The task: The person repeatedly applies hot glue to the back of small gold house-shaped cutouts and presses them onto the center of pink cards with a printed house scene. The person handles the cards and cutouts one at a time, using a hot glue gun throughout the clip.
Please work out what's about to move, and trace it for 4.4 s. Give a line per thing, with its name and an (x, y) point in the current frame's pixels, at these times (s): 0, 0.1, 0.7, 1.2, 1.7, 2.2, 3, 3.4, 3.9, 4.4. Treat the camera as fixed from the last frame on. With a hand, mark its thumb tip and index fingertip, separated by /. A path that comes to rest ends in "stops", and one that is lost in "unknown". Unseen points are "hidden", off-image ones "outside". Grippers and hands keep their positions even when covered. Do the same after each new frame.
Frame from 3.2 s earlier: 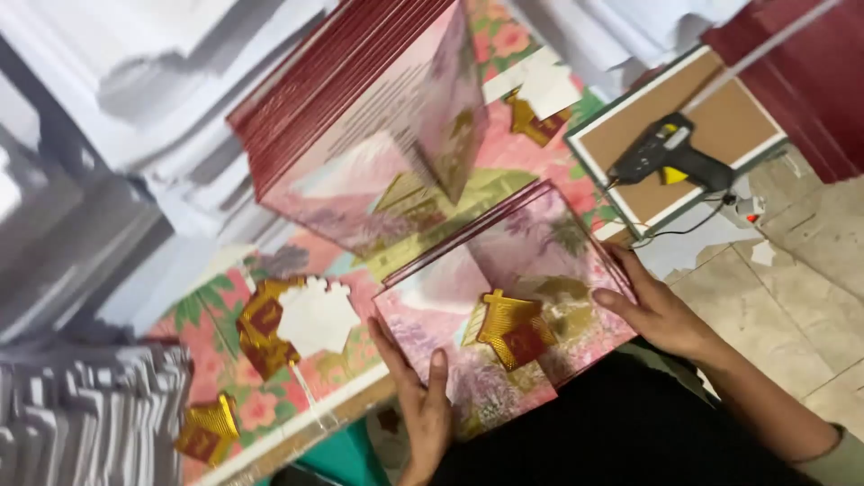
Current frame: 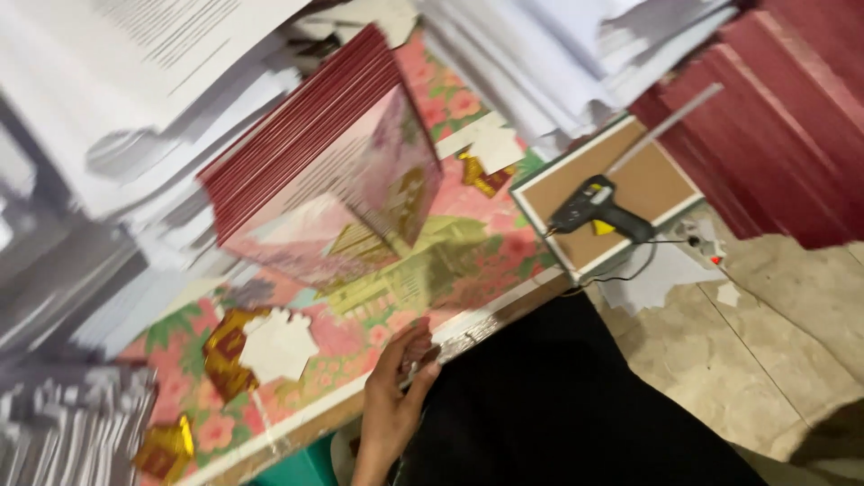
black hot glue gun: (597, 207) (597, 207) (597, 207) (597, 207) (597, 207) (597, 207) (597, 207) (593, 201) (520, 248) (426, 302)
pink card with house scene: (344, 196) (344, 196) (376, 180) (438, 293) (426, 320) stops
left hand: (433, 362)/(426, 328) (432, 361)/(423, 327) (389, 372)/(383, 347) (302, 377)/(280, 366) (309, 354)/(281, 384) (294, 349)/(288, 355) (303, 357)/(291, 378) (448, 406)/(388, 370) (446, 380)/(459, 360) (455, 375)/(456, 366)
right hand: (804, 252)/(809, 199) (663, 223)/(667, 178) (410, 156)/(433, 118) (505, 263)/(504, 231) (524, 316)/(524, 279) (513, 332)/(513, 306) (563, 309)/(566, 281) (589, 232)/(626, 204) (528, 276)/(541, 235) (445, 300)/(442, 277)

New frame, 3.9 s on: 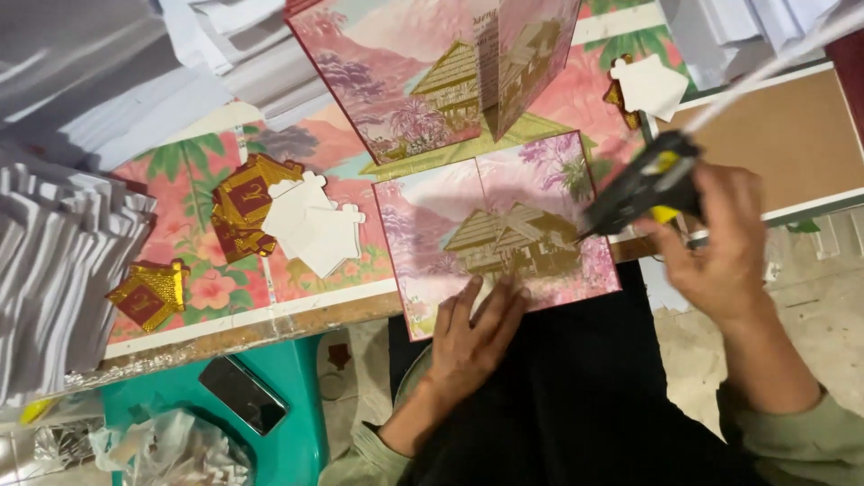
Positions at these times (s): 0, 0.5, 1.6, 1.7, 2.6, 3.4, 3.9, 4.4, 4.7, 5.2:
black hot glue gun: (651, 182) (509, 215) (727, 152) (722, 148) (731, 148) stops
pink card with house scene: (452, 70) (452, 70) (452, 70) (452, 70) (452, 70) (452, 70) (452, 70) (452, 70) (484, 60) (523, 239)
gold house-shaped cutout: (324, 239) (324, 239) (324, 239) (319, 230) (296, 220) (547, 221) (496, 258) (499, 254) (499, 254) hidden
left hand: (501, 313)/(524, 295) (516, 310)/(521, 300) (324, 245)/(318, 226) (331, 257)/(326, 244) (310, 265)/(303, 261) (492, 305)/(443, 242) (506, 332)/(499, 263) (513, 342)/(494, 262) (517, 341)/(496, 260) (514, 341)/(507, 307)
right hand: (644, 220)/(685, 173) (533, 219)/(538, 190) (724, 183)/(745, 239) (706, 177)/(752, 164) (615, 219)/(668, 166) (573, 209)/(570, 191) (509, 238)/(504, 233) (517, 95)/(583, 14) (550, 14)/outside (658, 223)/(653, 205)

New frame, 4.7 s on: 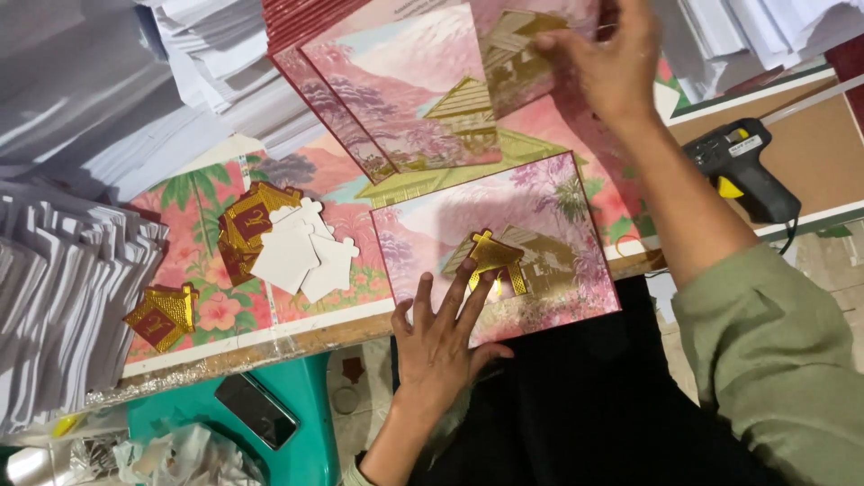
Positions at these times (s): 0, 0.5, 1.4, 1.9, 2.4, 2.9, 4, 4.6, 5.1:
black hot glue gun: (733, 154) (733, 154) (511, 242) (523, 224) (526, 192) (747, 148) stops
pink card with house scene: (466, 81) (510, 253) (496, 257) stops
pink card with house scene: hidden (431, 112) (431, 112) (431, 112) (431, 112) (431, 112) (431, 112) (431, 112) (431, 84)
gold house-shaped cutout: (283, 257) (283, 257) (283, 257) (283, 257) (283, 257) (288, 252) (498, 271) stops
left hand: (514, 353)/(488, 273) (507, 353)/(499, 320) (485, 344)/(485, 318) (485, 340)/(486, 320) (418, 300)/(395, 289) (277, 259)/(277, 265) (519, 363)/(501, 281) (525, 367)/(496, 275) (484, 235)/(441, 187)
right hand: (533, 32)/(579, 14) (650, 232)/(644, 215) (527, 249)/(533, 219) (550, 233)/(552, 203) (561, 200)/(563, 179) (752, 179)/(768, 190) (515, 260)/(511, 248) (514, 214)/(524, 217) (530, 45)/(562, 21)

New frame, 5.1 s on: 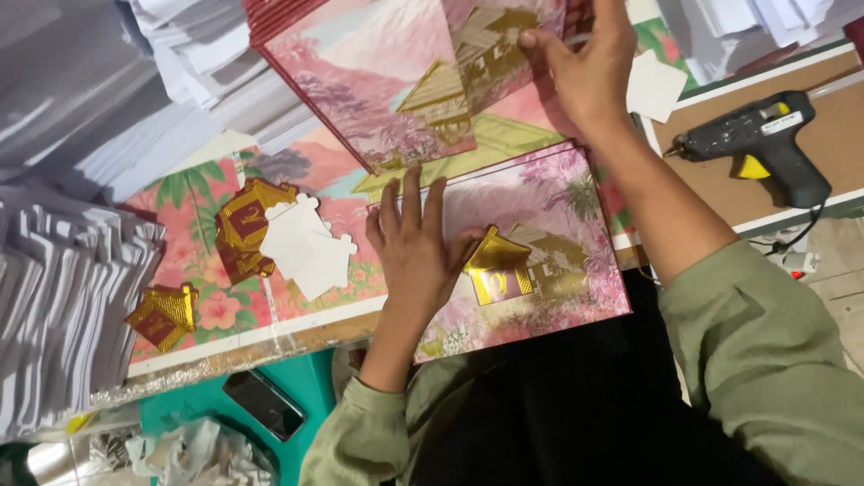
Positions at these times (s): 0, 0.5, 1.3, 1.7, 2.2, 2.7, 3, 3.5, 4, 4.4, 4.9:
black hot glue gun: (757, 134) (757, 134) (751, 134) (563, 214) (507, 204) (507, 193) (569, 152) (729, 139) stops
pink card with house scene: (425, 74) (451, 146) (489, 249) stops
gold house-shaped cutout: (300, 246) (300, 246) (300, 246) (300, 246) (300, 246) (300, 246) (300, 246) (293, 233) (532, 224) (494, 269) (493, 261)
left hand: (483, 231)/(438, 181) (382, 260)/(368, 197) (497, 337)/(483, 301) (489, 332)/(484, 306) (487, 331)/(482, 304) (476, 329)/(471, 305) (364, 263)/(314, 239) (297, 269)/(292, 250) (472, 313)/(435, 223) (474, 313)/(452, 262) (483, 331)/(483, 269)

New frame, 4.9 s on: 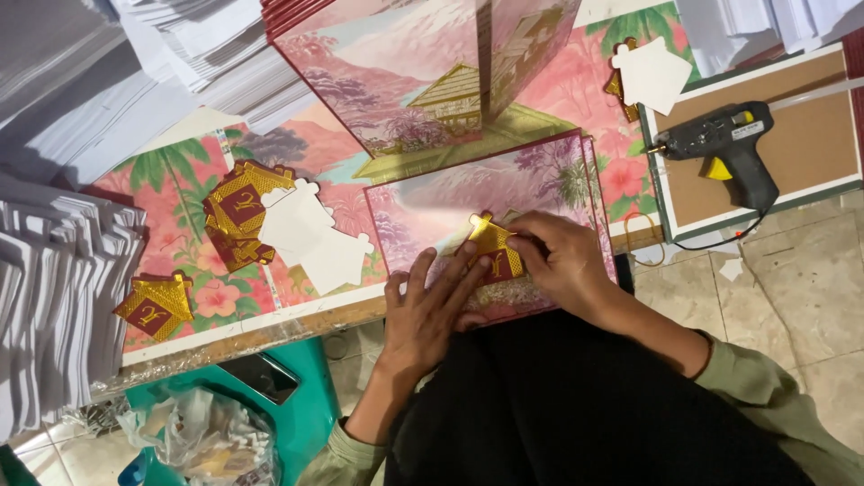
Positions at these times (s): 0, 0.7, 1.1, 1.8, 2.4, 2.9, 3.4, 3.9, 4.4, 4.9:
black hot glue gun: (725, 136) (725, 136) (725, 136) (600, 196) (521, 206) (522, 191) (707, 142) (743, 148) stops
pink card with house scene: (443, 74) (478, 61) (506, 228) (494, 240) stops
gold house-shaped cutout: (336, 261) (336, 261) (336, 261) (336, 261) (336, 261) (336, 261) (338, 271) (385, 300) (532, 244) (496, 256)
left hand: (484, 317)/(487, 261) (486, 316)/(485, 260) (502, 350)/(480, 306) (487, 317)/(496, 306) (488, 331)/(498, 305) (486, 332)/(498, 306) (373, 280)/(330, 254) (399, 296)/(403, 281) (480, 299)/(451, 250) (511, 330)/(504, 272)
right hand: (506, 238)/(500, 233) outside (604, 207)/(613, 211) (604, 229)/(640, 181) (554, 225)/(552, 189) (563, 202)/(551, 173) (682, 175)/(737, 134) (621, 219)/(642, 181) (553, 232)/(556, 211) (517, 242)/(516, 237)

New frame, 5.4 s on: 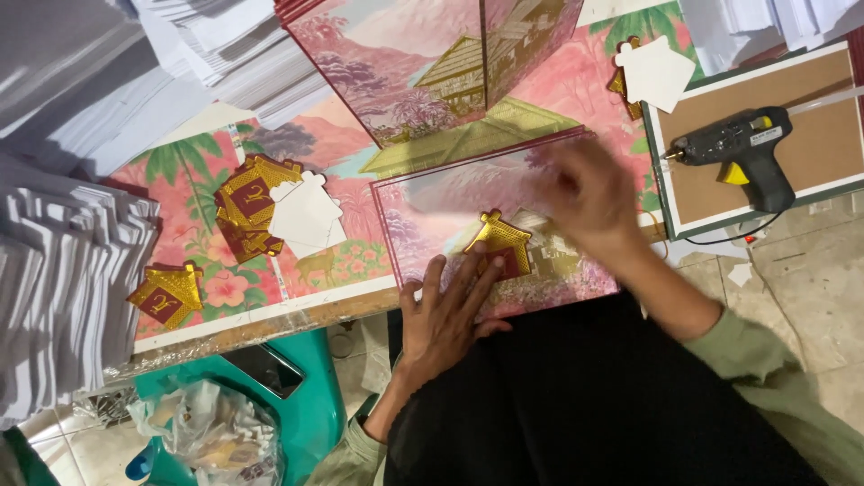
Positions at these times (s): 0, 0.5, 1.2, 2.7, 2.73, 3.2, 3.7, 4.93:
black hot glue gun: (741, 143) (741, 143) (747, 142) (522, 180) (525, 176) (720, 125) hidden (750, 145)
pink card with house scene: (445, 61) (497, 14) (496, 236) stops
gold house-shaped cutout: (305, 217) (305, 217) (305, 217) (305, 217) (305, 217) (306, 209) (282, 224) (500, 251)
left hand: (512, 326)/(500, 262) (514, 325)/(497, 260) (503, 320)/(500, 294) (498, 320)/(498, 298) (499, 321)/(499, 299) (331, 231)/(289, 208) (263, 229)/(256, 216) (515, 328)/(499, 262)
right hand: (542, 163)/(540, 162) outside (700, 168)/(797, 138) (544, 189)/(549, 159) (548, 185)/(554, 155) (691, 147)/(752, 116) unknown

